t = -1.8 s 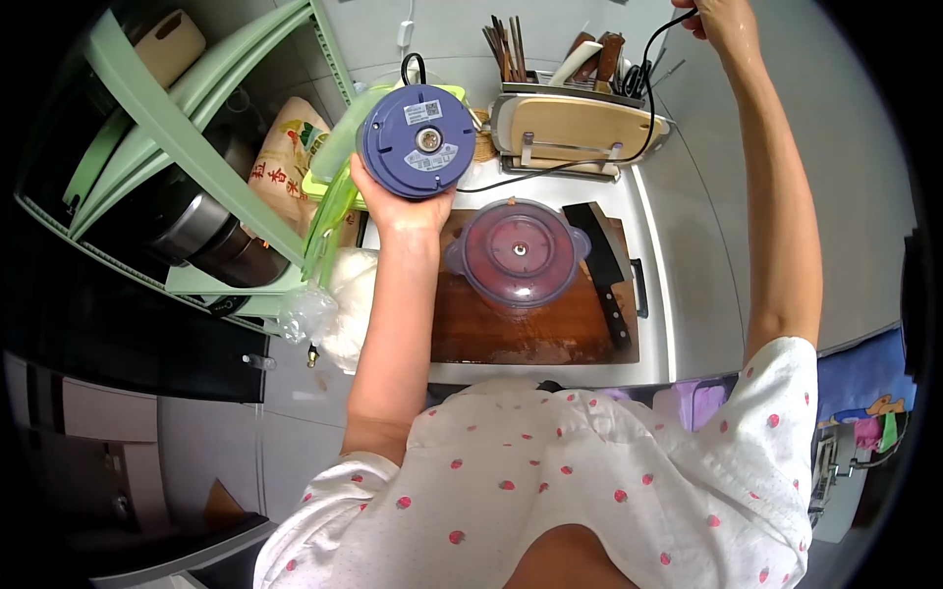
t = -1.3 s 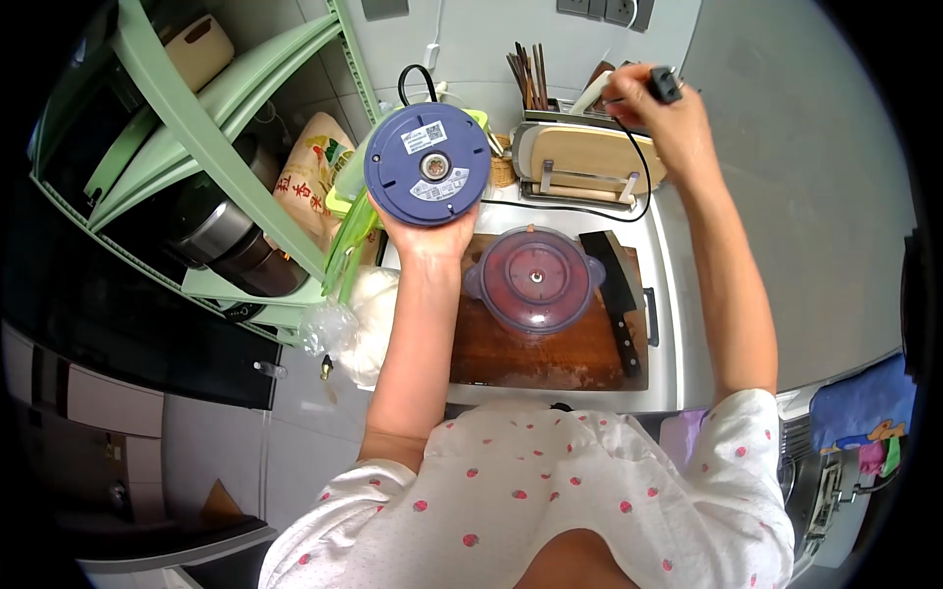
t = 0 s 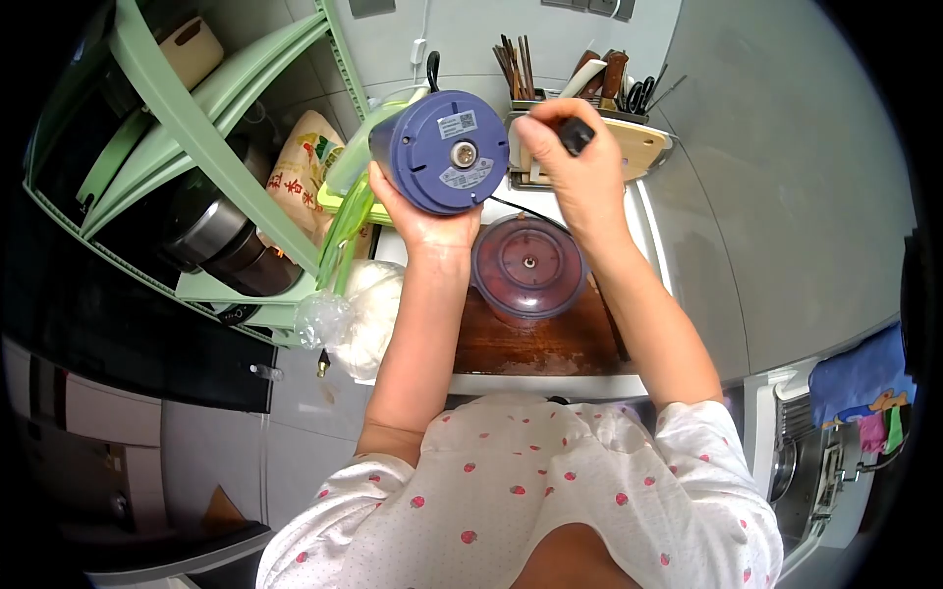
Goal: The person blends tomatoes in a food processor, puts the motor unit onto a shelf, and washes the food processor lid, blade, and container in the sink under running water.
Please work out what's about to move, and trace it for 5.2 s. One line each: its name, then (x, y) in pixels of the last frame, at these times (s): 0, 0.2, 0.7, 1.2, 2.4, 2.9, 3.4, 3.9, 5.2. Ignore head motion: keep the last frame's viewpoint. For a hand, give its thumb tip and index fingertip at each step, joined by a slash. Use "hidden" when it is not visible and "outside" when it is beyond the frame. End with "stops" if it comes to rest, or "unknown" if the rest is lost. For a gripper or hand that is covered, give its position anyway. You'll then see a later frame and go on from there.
purple food processor motor unit: (441, 152) (453, 155) (462, 179) (459, 186) (445, 188) (435, 181) (432, 173) (418, 164) (443, 143)
left hand: (386, 145)/(421, 115) (400, 149)/(436, 119) (398, 183)/(446, 147) (405, 193)/(443, 157) (404, 183)/(447, 145) (393, 179)/(433, 144) (366, 177)/(404, 138) (353, 175)/(387, 135) (380, 160)/(418, 124)
right hand: (514, 127)/(534, 118) (509, 122)/(536, 97) (525, 139)/(542, 122) (460, 196)/(509, 115) (473, 105)/(509, 51) (467, 111)/(496, 60) (522, 89)/(533, 74) (488, 170)/(512, 110) (460, 189)/(514, 89)

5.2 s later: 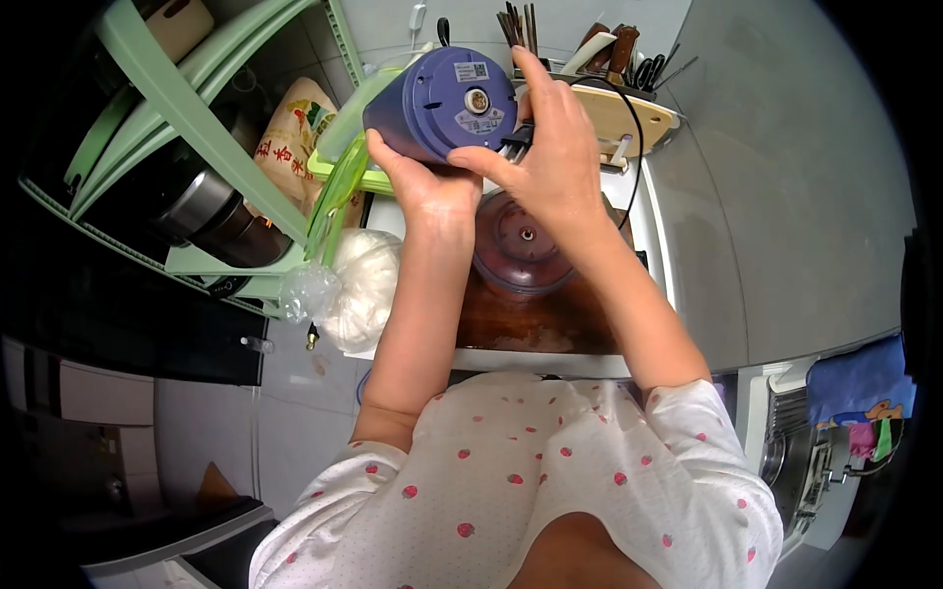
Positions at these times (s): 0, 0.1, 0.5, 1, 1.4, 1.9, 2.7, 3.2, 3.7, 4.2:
purple food processor motor unit: (441, 107) (439, 108) (441, 102) (416, 115) (457, 114) (434, 113) (386, 243) (293, 340) (306, 304) (336, 226)
left hand: (372, 124)/(415, 87) (375, 124)/(415, 87) (366, 123)/(417, 85) (352, 132)/(397, 89) (386, 116)/(425, 82) (372, 110)/(412, 78) (360, 231)/(392, 194) (273, 301)/(300, 265) (268, 284)/(300, 243) (275, 231)/(309, 195)
right hand: (459, 156)/(523, 52) (474, 157)/(534, 53) (460, 133)/(518, 50) (467, 57)/(517, 21) (494, 14)/(488, 12) (534, 50)/(500, 52) (497, 121)/(417, 72) (416, 301)/(372, 281) (407, 214)/(404, 216) (391, 169)/(387, 121)

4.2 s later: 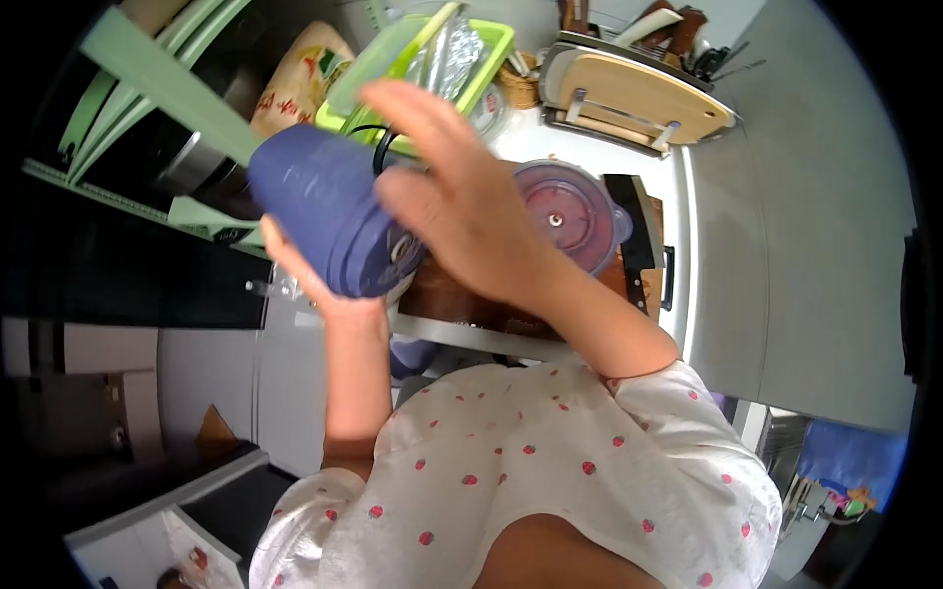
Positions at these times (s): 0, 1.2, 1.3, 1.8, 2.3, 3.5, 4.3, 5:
purple food processor motor unit: (336, 208) (467, 264) (466, 308) (407, 474) (395, 492) (192, 522) (134, 470) hidden
left hand: (263, 217)/(305, 170) (380, 272)/(454, 187) (390, 315)/(458, 228) (373, 450)/(425, 425) (359, 461)/(417, 442) (160, 526)/(158, 491) (125, 488)/(120, 440) unknown
right hand: (398, 167)/(397, 94) (654, 334)/(585, 176) (629, 409)/(586, 241) (418, 557)/(475, 505) (417, 565)/(450, 516) (221, 535)/(193, 474) (171, 527)/(146, 415) (44, 378)/(32, 261)

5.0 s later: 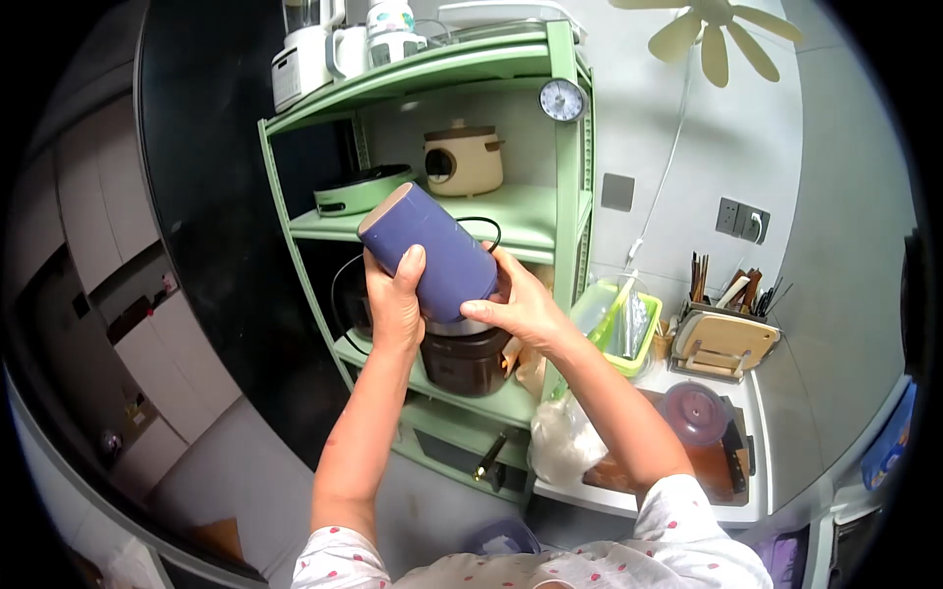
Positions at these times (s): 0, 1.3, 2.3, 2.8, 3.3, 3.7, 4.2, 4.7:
purple food processor motor unit: (429, 252) (409, 169) (348, 244) (333, 205) (408, 175) (422, 180) stops
left hand: (414, 247)/(397, 225) (384, 152)/(396, 154) (307, 243)/(334, 226) (321, 201)/(312, 191) (412, 168)/(384, 155) (428, 172)/(402, 158) (432, 174)/(414, 163) (426, 192)/(394, 175)
right hand: (463, 311)/(477, 249) (443, 169)/(463, 169) (409, 217)/(413, 209) (378, 231)/(399, 197) (413, 214)/(436, 196) (426, 214)/(444, 206) (428, 212)/(448, 209) (426, 208)/(444, 188)

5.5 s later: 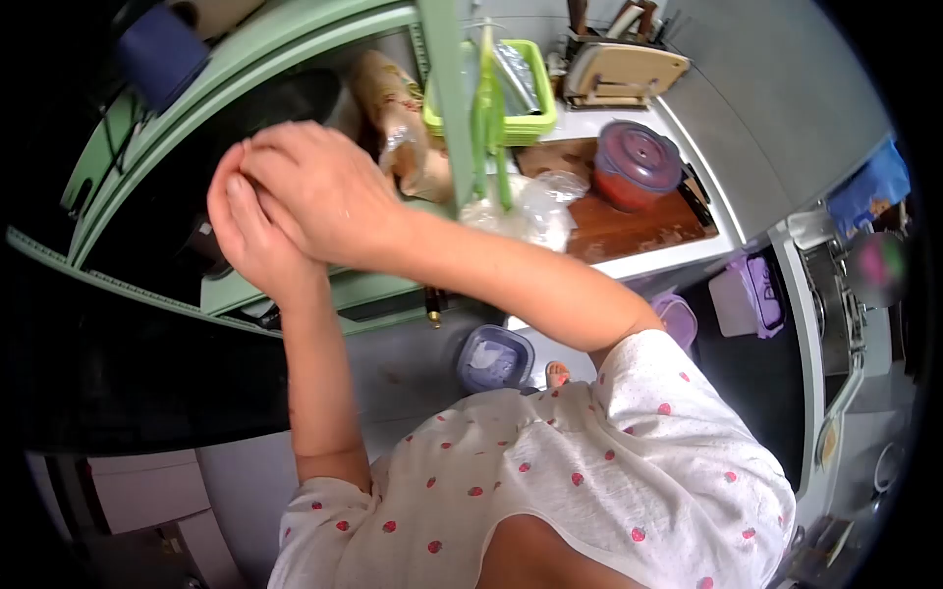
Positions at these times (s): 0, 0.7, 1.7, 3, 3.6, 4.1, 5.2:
translucent purple food processor lid: (639, 155) (639, 155) (639, 155) (678, 148) (662, 156) (636, 159) (645, 121)
left hand: (229, 179)/(243, 147) (616, 187)/(606, 170) (607, 177)/(592, 173) (606, 133)/(595, 120) (604, 142)/(610, 133) (576, 166)/(581, 148) (645, 133)/(601, 105)
right hand: (260, 192)/(253, 166) (630, 210)/(628, 186) (689, 150)/(690, 144) (725, 164)/(727, 158) (702, 187)/(702, 178) (680, 198)/(688, 183) (692, 146)/(687, 125)

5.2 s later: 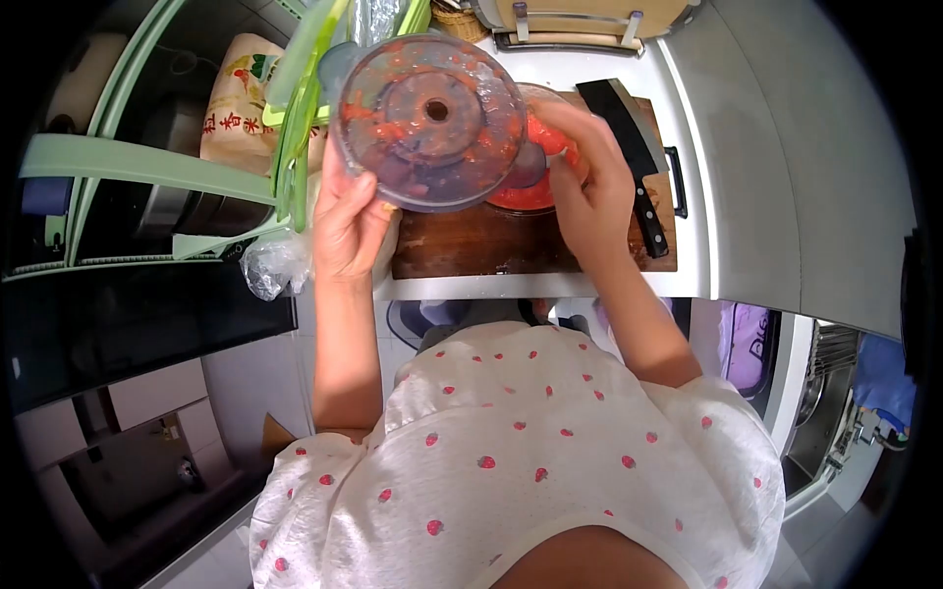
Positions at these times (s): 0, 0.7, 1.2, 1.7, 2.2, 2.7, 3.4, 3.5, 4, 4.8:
translucent purple food processor lid: (432, 121) (445, 77) (431, 65) (458, 78) (428, 60) (430, 57) (442, 60) (433, 60) (414, 68) (419, 80)
left hand: (372, 172)/(347, 113) (407, 129)/(374, 61) (405, 118)/(365, 53) (410, 133)/(373, 58) (398, 127)/(350, 57) (412, 131)/(356, 53) (428, 134)/(369, 54) (429, 135)/(366, 58) (416, 147)/(344, 78) (416, 167)/(343, 96)
right hand: (563, 159)/(540, 119) (459, 100)/(418, 107) (460, 121)/(440, 110) (483, 46)/(446, 19) (519, 64)/(492, 43) (515, 106)/(494, 85) (517, 120)/(498, 112) (537, 109)/(521, 101) (547, 125)/(519, 91) (538, 140)/(515, 117)

